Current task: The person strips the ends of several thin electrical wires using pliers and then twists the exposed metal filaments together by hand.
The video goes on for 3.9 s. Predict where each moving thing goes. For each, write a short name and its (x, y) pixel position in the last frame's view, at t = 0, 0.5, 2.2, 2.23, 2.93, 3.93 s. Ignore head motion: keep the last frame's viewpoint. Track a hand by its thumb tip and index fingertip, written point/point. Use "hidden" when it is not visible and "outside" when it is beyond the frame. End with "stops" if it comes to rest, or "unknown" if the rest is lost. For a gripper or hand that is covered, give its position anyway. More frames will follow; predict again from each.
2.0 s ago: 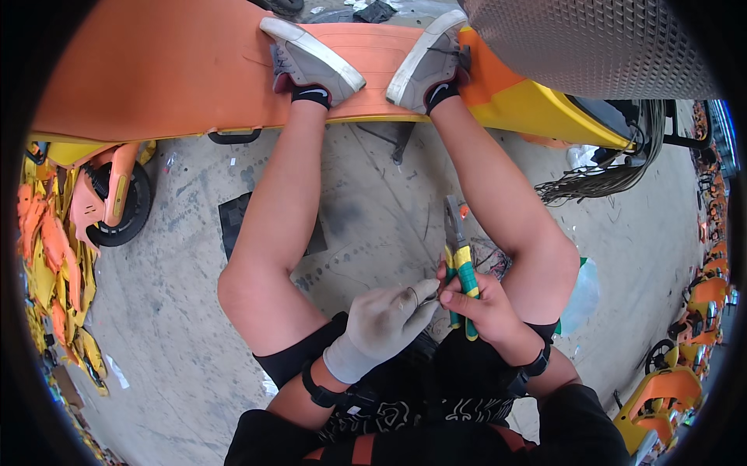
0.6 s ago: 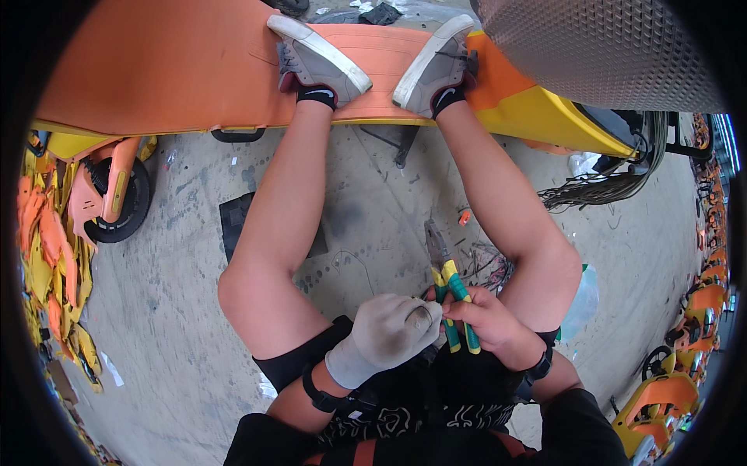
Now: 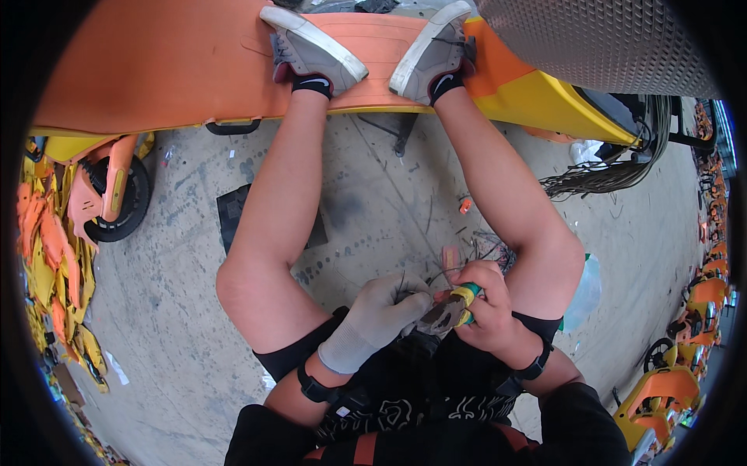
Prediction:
pliers with green and yellow handles: (459, 306) (451, 267) (508, 252) (507, 254) (511, 246) (437, 282)
thin electrical wire: (418, 288) (420, 291) (435, 275) (435, 276) (433, 278) (378, 243)
left hand: (424, 295)/(427, 297) (418, 294)/(418, 295) (406, 288)/(397, 259) (408, 290)/(399, 258) (420, 290)/(427, 299) (371, 249)/(384, 253)
right hand: (445, 305)/(452, 294) (445, 284)/(433, 285) (469, 274)/(471, 275) (468, 275)/(470, 276) (477, 269)/(477, 273) (434, 322)/(431, 318)

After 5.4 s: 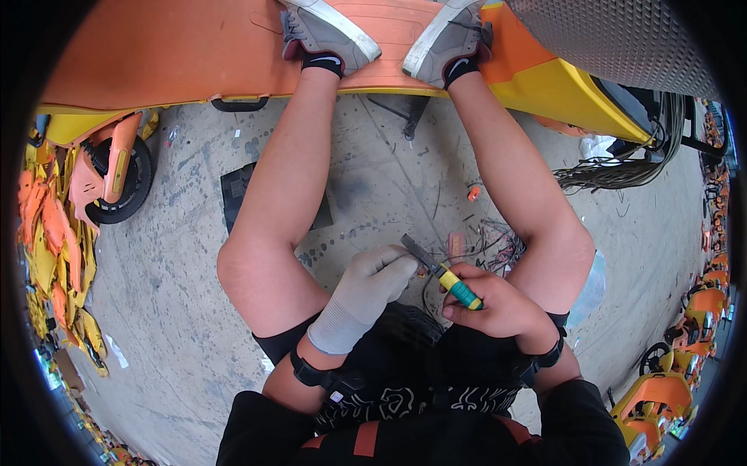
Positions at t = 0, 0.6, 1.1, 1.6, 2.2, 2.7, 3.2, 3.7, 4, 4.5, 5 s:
pliers with green and yellow handles: (448, 278) (450, 282) (454, 281) (441, 267) (399, 229) (415, 229) (410, 242) (406, 254) stops
thin electrical wire: (413, 256) (420, 255) (420, 252) (375, 200) (353, 196) (361, 202) hidden hidden hidden hidden (408, 282)
left hand: (410, 262)/(419, 274) (409, 261)/(417, 276) (409, 260)/(419, 274) (363, 223)/(381, 226) (344, 218)/(362, 219) (356, 217)/(371, 220) (379, 232)/(390, 241) (359, 222)/(370, 227) (376, 226)/(383, 232) (396, 262)/(391, 260) (402, 295)/(396, 288)
right hand: (448, 317)/(449, 308) (451, 324)/(450, 321) (460, 323)/(447, 320) (441, 299)/(441, 296) (396, 241)/(410, 252) (413, 243)/(424, 239) (407, 253)/(413, 248) (386, 236)/(387, 234) (419, 228)/(420, 189) (399, 278)/(395, 251) (422, 294)/(429, 288)

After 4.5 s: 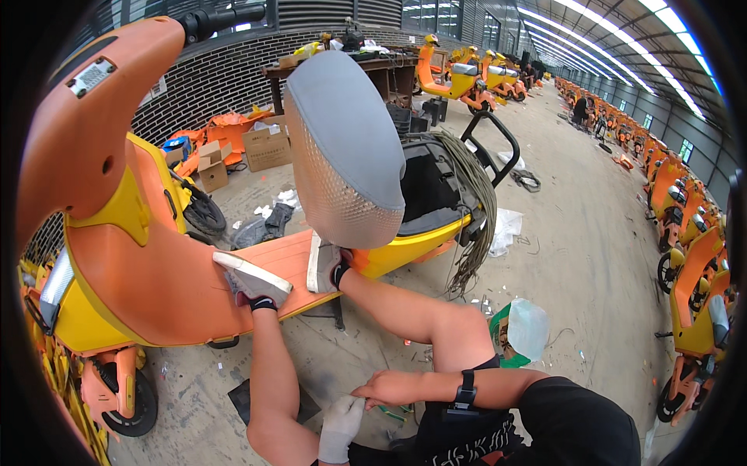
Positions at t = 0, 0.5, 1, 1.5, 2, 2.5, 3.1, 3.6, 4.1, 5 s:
thin electrical wire: hidden (371, 407) (384, 411) (386, 410) (380, 417) (380, 415) (329, 402) (331, 394) (372, 401) (373, 396)
left hand: (360, 401)/(360, 404) (372, 416)/(367, 413) (381, 418)/(391, 423) (382, 419)/(394, 427) (371, 429)/(387, 441) (363, 431)/(378, 443) (330, 406)/(341, 408) (333, 402)/(346, 402) (376, 407)/(384, 411) (367, 403)/(372, 406)
right hand: (368, 410)/(357, 397) (382, 408)/(385, 403) (390, 409)/(389, 407) (390, 408)/(390, 406) (392, 407)/(391, 405) (398, 401)/(397, 399) (385, 381)/(380, 379) (386, 365)/(378, 346) (384, 401)/(370, 393) (382, 394)/(379, 388)

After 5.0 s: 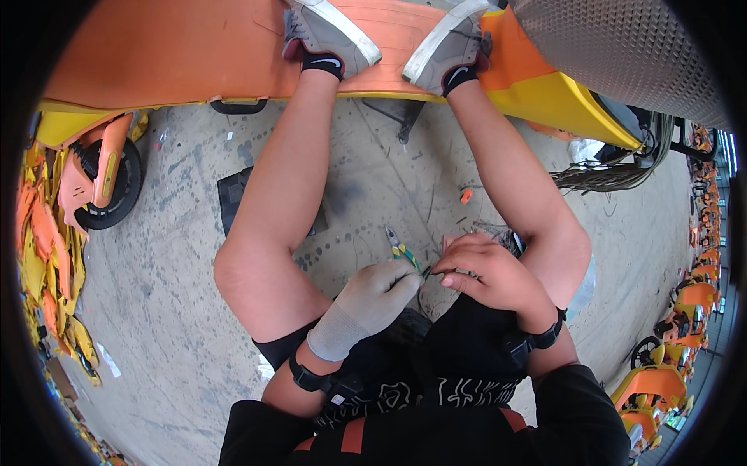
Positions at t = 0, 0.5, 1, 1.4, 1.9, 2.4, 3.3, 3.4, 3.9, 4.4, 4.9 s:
pliers with green and yellow handles: (400, 252) (400, 252) (400, 252) (400, 252) (400, 252) (399, 249) (433, 287) (431, 295) (409, 280) (421, 276) (428, 278)
thin electrical wire: (426, 274) (433, 287) (381, 212) (379, 218) (357, 220) (365, 215) (376, 218) (376, 221) (403, 239) (399, 245) (402, 245)
left hand: (414, 280)/(413, 284) (421, 292)/(420, 292) (373, 229)/(384, 233) (366, 231)/(378, 229) (354, 234)/(370, 230) (361, 227)/(376, 220) (367, 230)/(382, 232) (368, 232)/(383, 237) (394, 249)/(402, 262) (396, 256)/(399, 261) (397, 254)/(402, 261)
right hand: (443, 282)/(442, 269) (445, 291)/(446, 287) (438, 238)/(444, 216) (418, 282)/(429, 270) (398, 277)/(399, 276) (397, 271)/(405, 267) (446, 283)/(419, 267) (447, 296)/(421, 282) (445, 313)/(446, 309) (447, 314)/(444, 307) (450, 317)/(432, 306)

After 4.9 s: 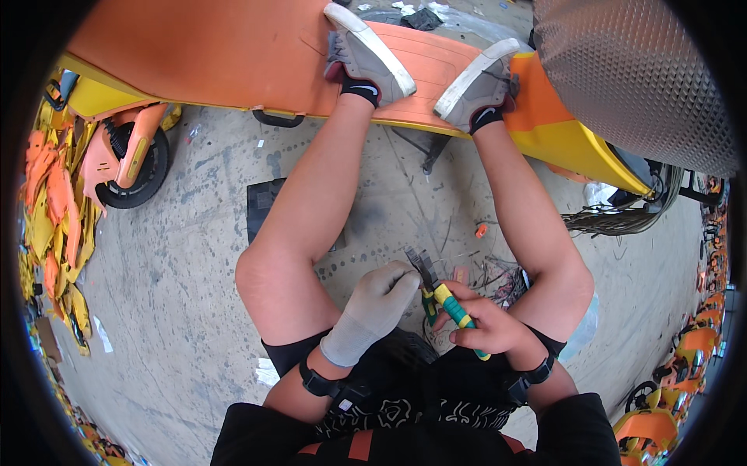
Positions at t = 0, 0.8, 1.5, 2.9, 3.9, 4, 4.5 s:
pliers with green and yellow handles: (441, 299) (496, 305) (493, 303) (493, 306) stops
thin electrical wire: (417, 270) (408, 267) (404, 264) (399, 260) (399, 263) (398, 264) hidden
left hand: (412, 278)/(415, 286) (400, 274)/(403, 285) (397, 274)/(401, 283) (399, 277)/(401, 285) stops
right hand: (454, 342)/(437, 330) (438, 335)/(422, 323) (428, 329)/(424, 323) (426, 322)/(431, 315) (429, 326)/(433, 320) stops

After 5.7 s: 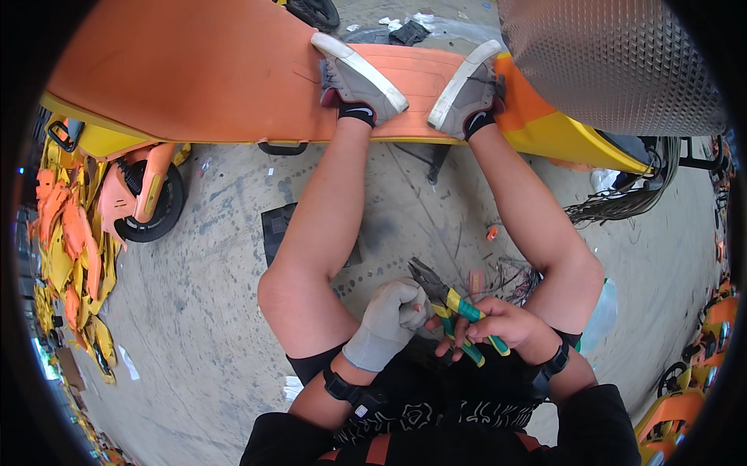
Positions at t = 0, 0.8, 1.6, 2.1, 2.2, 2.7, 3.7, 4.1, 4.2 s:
pliers with green and yellow handles: (453, 309) (425, 302) (430, 296) (437, 305) (440, 305) (449, 307) (444, 298) hidden hidden
left hand: (412, 295)/(411, 308) (401, 284)/(402, 295) (405, 282)/(402, 295) (392, 285)/(389, 298) (393, 284)/(389, 300) (409, 289)/(408, 299) (406, 266)/(415, 275) (434, 253)/(443, 263) (443, 247)/(450, 256)
right hand: (471, 336)/(460, 345) (445, 336)/(437, 335) (439, 330)/(427, 322) (450, 330)/(433, 339) (453, 329)/(435, 340) (466, 336)/(446, 344) (428, 302)/(435, 307) (444, 278)/(448, 269) (446, 268)/(447, 256)

